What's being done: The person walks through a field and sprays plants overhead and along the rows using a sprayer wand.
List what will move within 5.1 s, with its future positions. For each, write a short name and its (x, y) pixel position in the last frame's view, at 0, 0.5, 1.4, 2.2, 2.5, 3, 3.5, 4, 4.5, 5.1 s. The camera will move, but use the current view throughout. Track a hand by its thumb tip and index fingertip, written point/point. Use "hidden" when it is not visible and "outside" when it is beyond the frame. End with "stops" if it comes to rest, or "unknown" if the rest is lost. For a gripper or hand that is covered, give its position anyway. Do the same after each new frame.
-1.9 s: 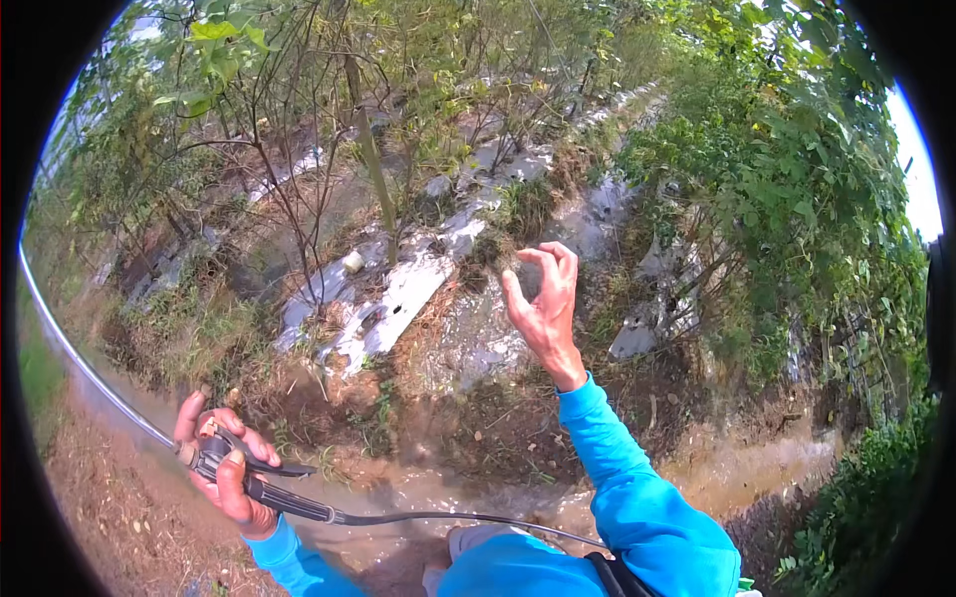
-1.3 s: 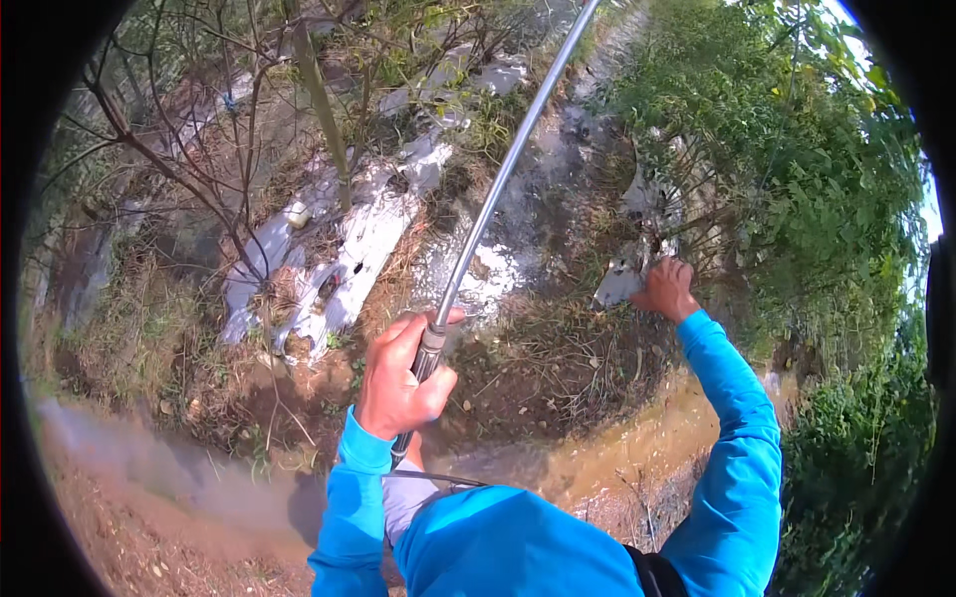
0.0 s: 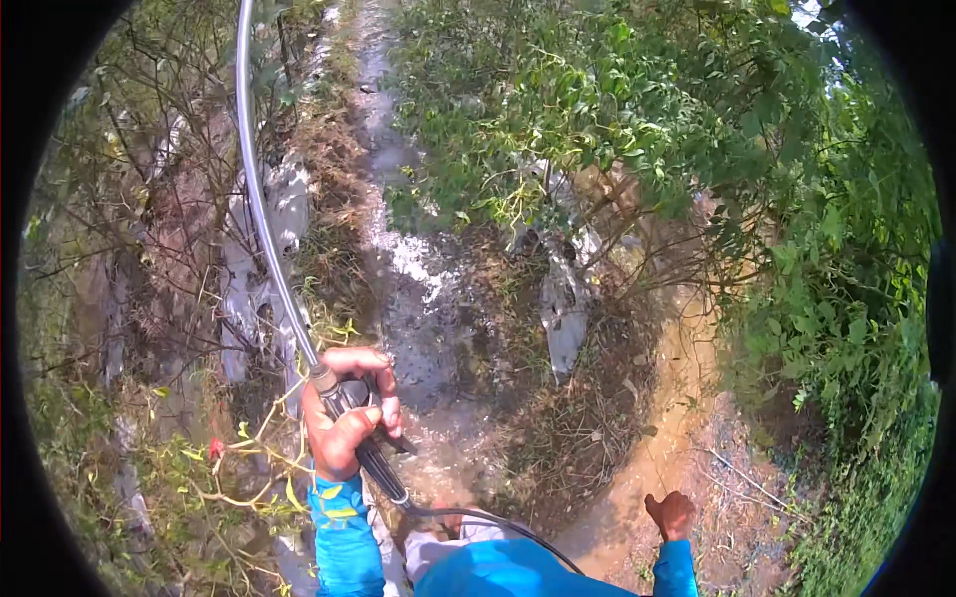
metal sprayer wand with black handle and hose: (330, 390) (355, 133) (482, 3) outside outside outside (486, 8) (463, 0) outside outside
left hand: (380, 406)/(375, 353) (385, 163)/(397, 132) outside outside outside outside (450, 4)/(465, 0) outside outside outside
right hand: (649, 497)/(670, 505) (598, 422)/(601, 419) (469, 41)/(488, 30) outside (461, 6)/outside (461, 6)/(479, 1) (444, 29)/(458, 29) (435, 16)/(439, 16) (429, 5)/(438, 10) outside/(375, 1)

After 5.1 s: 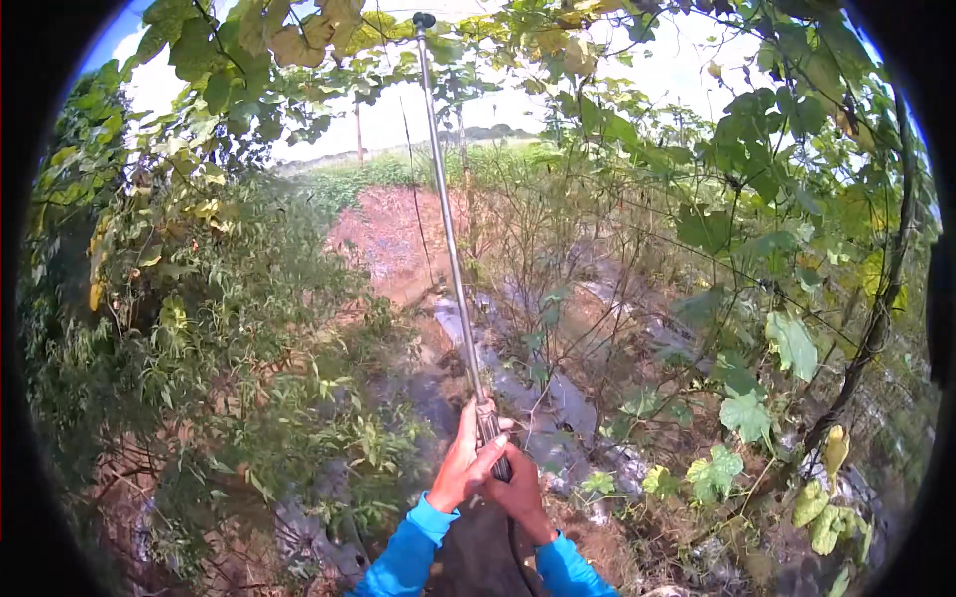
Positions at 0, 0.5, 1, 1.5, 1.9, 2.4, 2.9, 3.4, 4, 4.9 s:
metal sprayer wand with black handle and hose: (485, 412) (549, 406) outside hidden hidden hidden hidden hidden hidden hidden
left hand: (505, 440)/(490, 405) (582, 495)/(571, 465) outside unknown
right hand: (479, 472)/(486, 453) (522, 530)/(549, 483) outside unknown

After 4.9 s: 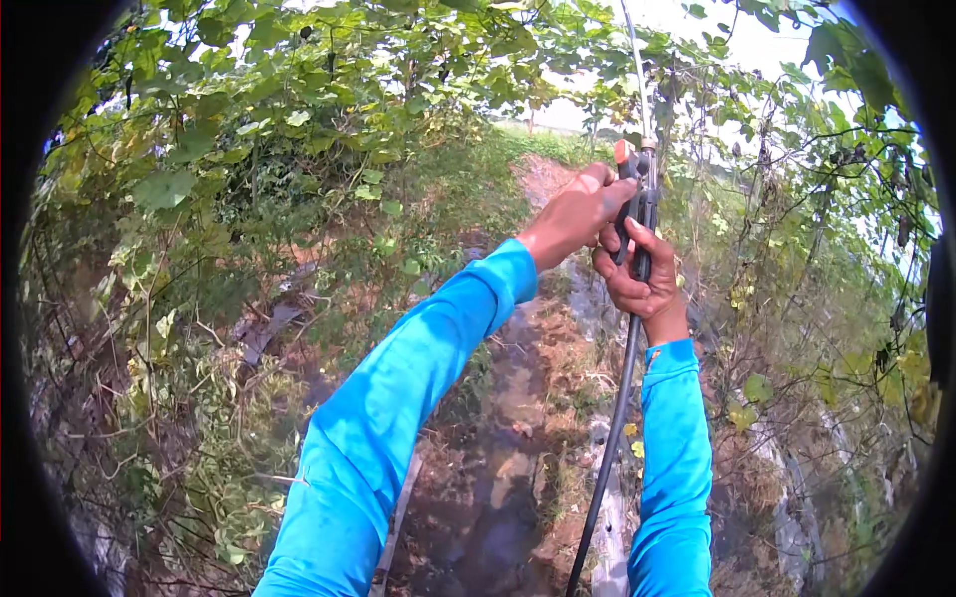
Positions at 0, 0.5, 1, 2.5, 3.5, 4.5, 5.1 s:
metal sprayer wand with black handle and hose: (648, 161) (675, 185) (694, 291) (691, 591) hidden hidden hidden
left hand: (636, 183)/(622, 197) (671, 216)/(645, 228) (711, 326)/(705, 341) outside unknown
right hand: (636, 217)/(617, 241) (643, 255)/(619, 266) (683, 374)/(689, 362) outside unknown

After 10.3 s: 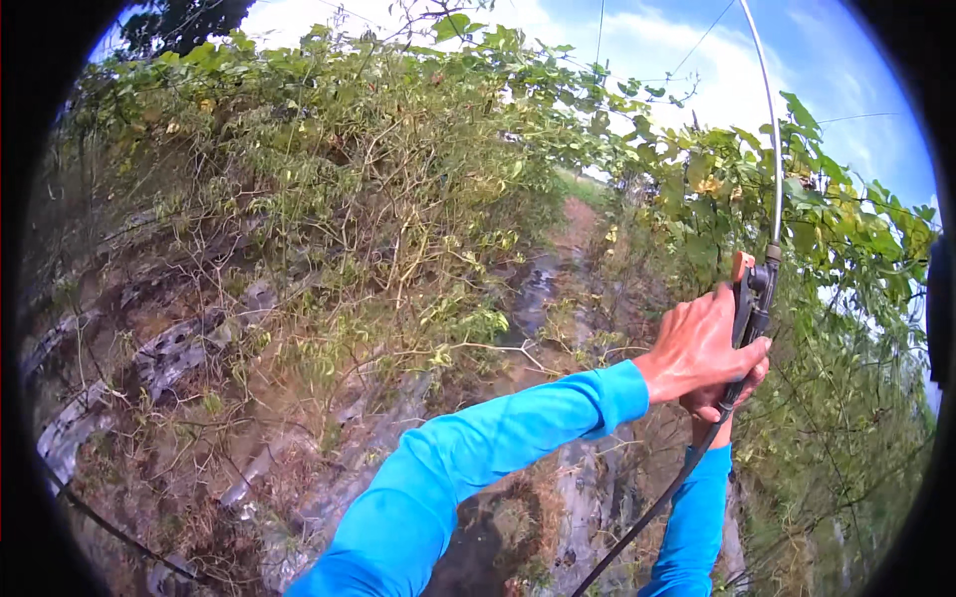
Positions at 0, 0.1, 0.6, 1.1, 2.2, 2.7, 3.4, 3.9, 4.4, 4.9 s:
metal sprayer wand with black handle and hose: (771, 266) (789, 277) (883, 416) hidden hidden hidden hidden hidden hidden hidden
left hand: (758, 342)/(726, 309) (774, 358)/(741, 322) (847, 496)/(852, 432) unknown
right hand: (765, 366)/(735, 347) (785, 376)/(756, 360) (837, 509)/(804, 503) unknown

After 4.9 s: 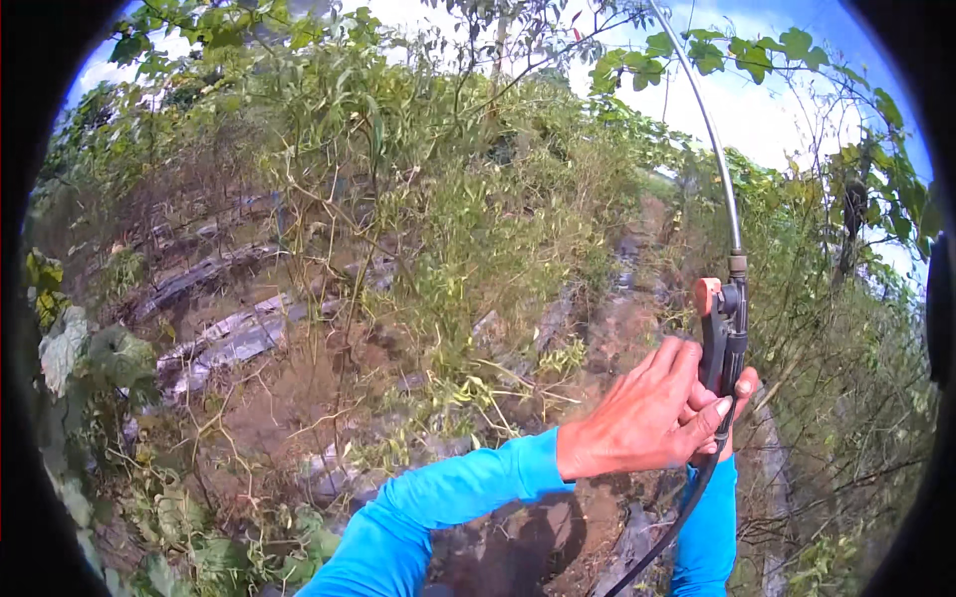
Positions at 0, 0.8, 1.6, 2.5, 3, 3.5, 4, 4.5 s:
metal sprayer wand with black handle and hose: (738, 279) (685, 131) (723, 290) (737, 558) hidden hidden hidden hidden
left hand: (725, 406)/(699, 366) (675, 294)/(639, 258) (714, 389)/(710, 402) outside unknown
right hand: (749, 381)/(713, 396) (711, 282)/(653, 297) (663, 410)/(655, 416) outside unknown

